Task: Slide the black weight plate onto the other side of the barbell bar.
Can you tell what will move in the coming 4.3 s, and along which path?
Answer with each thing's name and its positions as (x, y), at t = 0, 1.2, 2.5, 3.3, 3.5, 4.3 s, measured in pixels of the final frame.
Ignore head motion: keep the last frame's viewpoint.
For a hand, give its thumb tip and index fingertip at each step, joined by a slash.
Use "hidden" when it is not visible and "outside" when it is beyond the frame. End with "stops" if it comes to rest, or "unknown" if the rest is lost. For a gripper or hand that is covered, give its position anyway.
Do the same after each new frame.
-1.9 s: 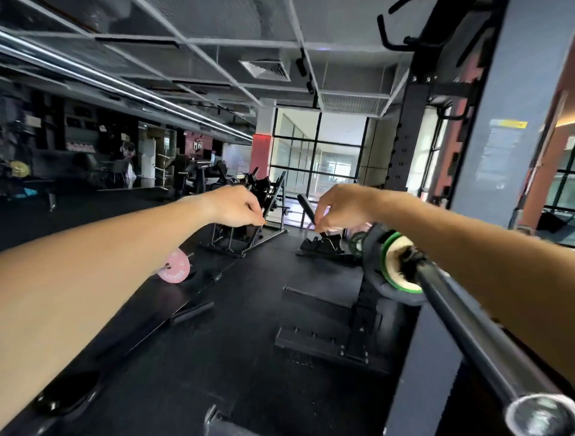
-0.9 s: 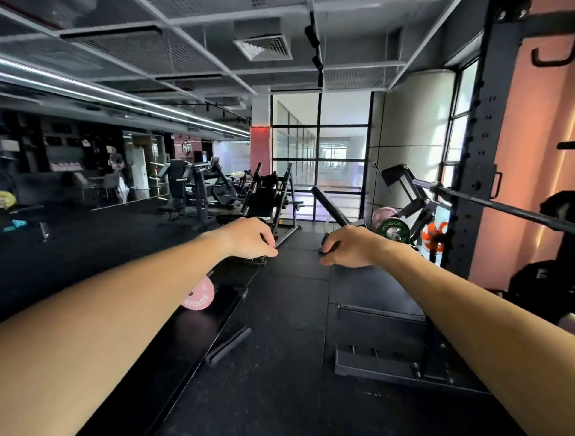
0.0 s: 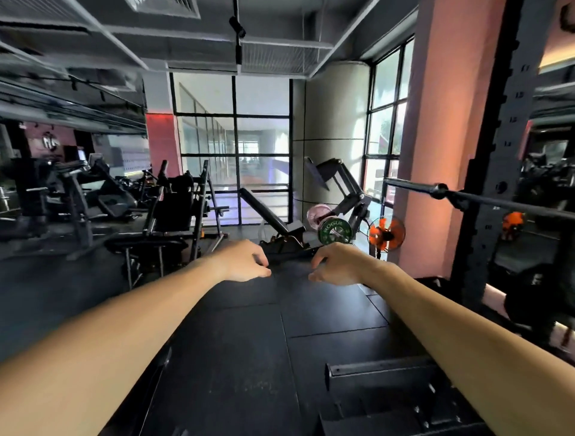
black 5 kg weight plate: hidden hidden hidden (547, 203) (547, 203) (559, 208)
left hand: (272, 268)/(270, 265) (293, 191)/(293, 191) (394, 184)/(395, 184) (481, 192)/(485, 193) (502, 194)/(506, 195) (561, 190)/outside
right hand: (307, 274)/(308, 266) (305, 194)/(307, 192) (398, 185)/(402, 185) (481, 194)/(484, 194) (497, 197)/(500, 197) (536, 202)/(547, 201)

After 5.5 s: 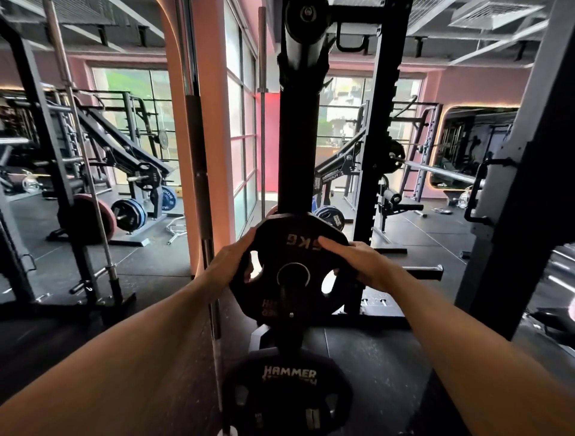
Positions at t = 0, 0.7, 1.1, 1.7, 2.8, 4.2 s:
black 5 kg weight plate: (293, 270) (292, 293) (296, 360) outside hidden outside
left hand: (252, 226)/(261, 263) (246, 245)/(243, 283) (242, 297)/(231, 346) (561, 433)/outside unknown
right hand: (316, 243)/(317, 258) (333, 264)/(329, 283) (346, 318)/(351, 346) outside unknown

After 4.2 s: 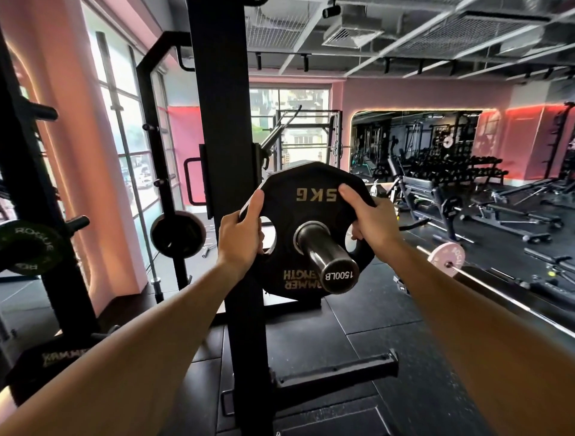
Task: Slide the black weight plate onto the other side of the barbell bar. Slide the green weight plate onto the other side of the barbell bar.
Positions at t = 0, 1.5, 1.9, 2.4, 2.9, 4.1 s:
black 5 kg weight plate: (311, 232) (284, 195) stops
left hand: (262, 192)/(262, 232) (249, 172)/(253, 200) (246, 209)/(238, 216) (189, 239)/(180, 245) (20, 288)/(8, 295) (8, 243)/(6, 233)
right hand: (341, 188)/(351, 217) (297, 168)/(306, 188) (311, 191)/(319, 187) (245, 208)/(253, 208) (98, 267)/(108, 265) (45, 243)/(58, 235)

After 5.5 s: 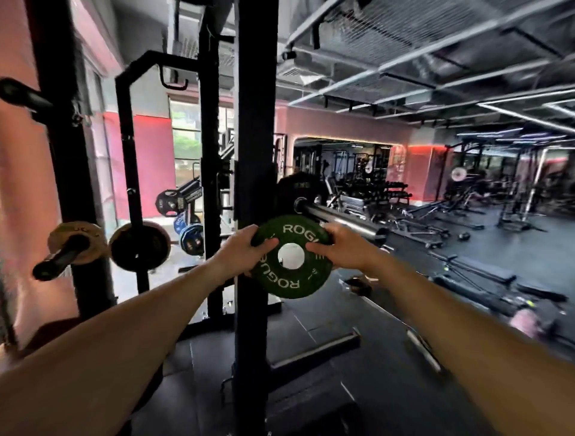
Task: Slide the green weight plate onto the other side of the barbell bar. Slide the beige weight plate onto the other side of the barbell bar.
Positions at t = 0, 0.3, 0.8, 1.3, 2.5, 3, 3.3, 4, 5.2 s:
green Rogue weight plate: (291, 256) (384, 248) (382, 237) (362, 228) (305, 205) stops
left hand: (284, 239)/(278, 240) (371, 232)/(362, 232) (373, 225)/(367, 223) (355, 219)/(343, 218) (296, 200)/(285, 202) (304, 205)/(301, 205) (289, 218)/(288, 218) (31, 267)/(22, 268) (67, 232)/(62, 236)
right hand: (314, 246)/(318, 242) (402, 235)/(403, 234) (396, 227)/(393, 220) (374, 219)/(372, 212) (314, 200)/(323, 198) (340, 198)/(340, 198) (323, 220)/(326, 221) (127, 275)/(135, 273) (91, 237)/(97, 235)

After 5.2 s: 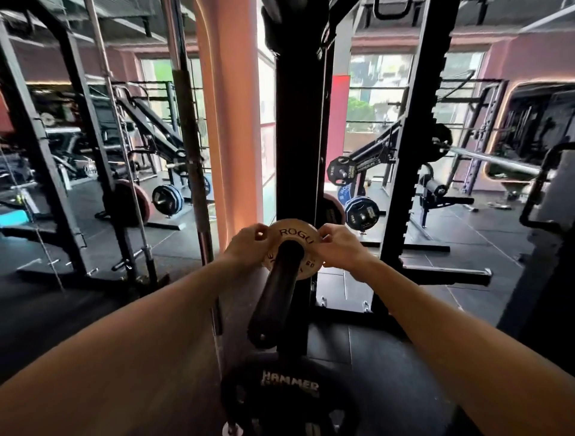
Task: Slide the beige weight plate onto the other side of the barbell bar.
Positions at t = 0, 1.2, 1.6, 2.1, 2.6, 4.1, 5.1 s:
beige Rogue weight plate: (293, 249) hidden hidden hidden hidden outside outside

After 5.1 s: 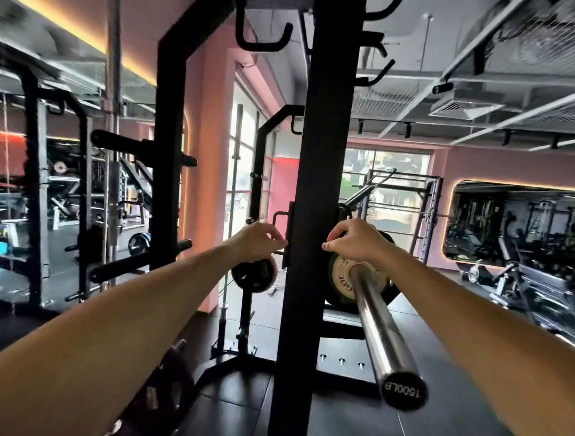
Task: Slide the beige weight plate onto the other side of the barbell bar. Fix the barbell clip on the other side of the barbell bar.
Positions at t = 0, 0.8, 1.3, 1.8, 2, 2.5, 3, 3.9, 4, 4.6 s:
black barbell clip: (143, 151) (143, 151) (143, 151) (147, 151) (126, 147) (51, 162) (175, 262) (388, 356) (381, 336) (360, 276)
left hand: (286, 240)/(282, 245) (42, 249)/(40, 248) (99, 184)/(104, 174) (129, 168)/(135, 158) (111, 151)/(116, 147) (53, 165)/(50, 170) (195, 253)/(181, 254) (350, 342)/(350, 329) (348, 332)/(354, 304) (340, 285)/(346, 271)
right hand: (321, 245)/(326, 245) (102, 251)/(112, 243) (141, 179)/(157, 167) (151, 155)/(161, 148) (131, 149)/(144, 145) (81, 170)/(95, 161) (243, 226)/(240, 251) (421, 320)/(405, 328) (413, 305)/(397, 310) (374, 254)/(371, 272)

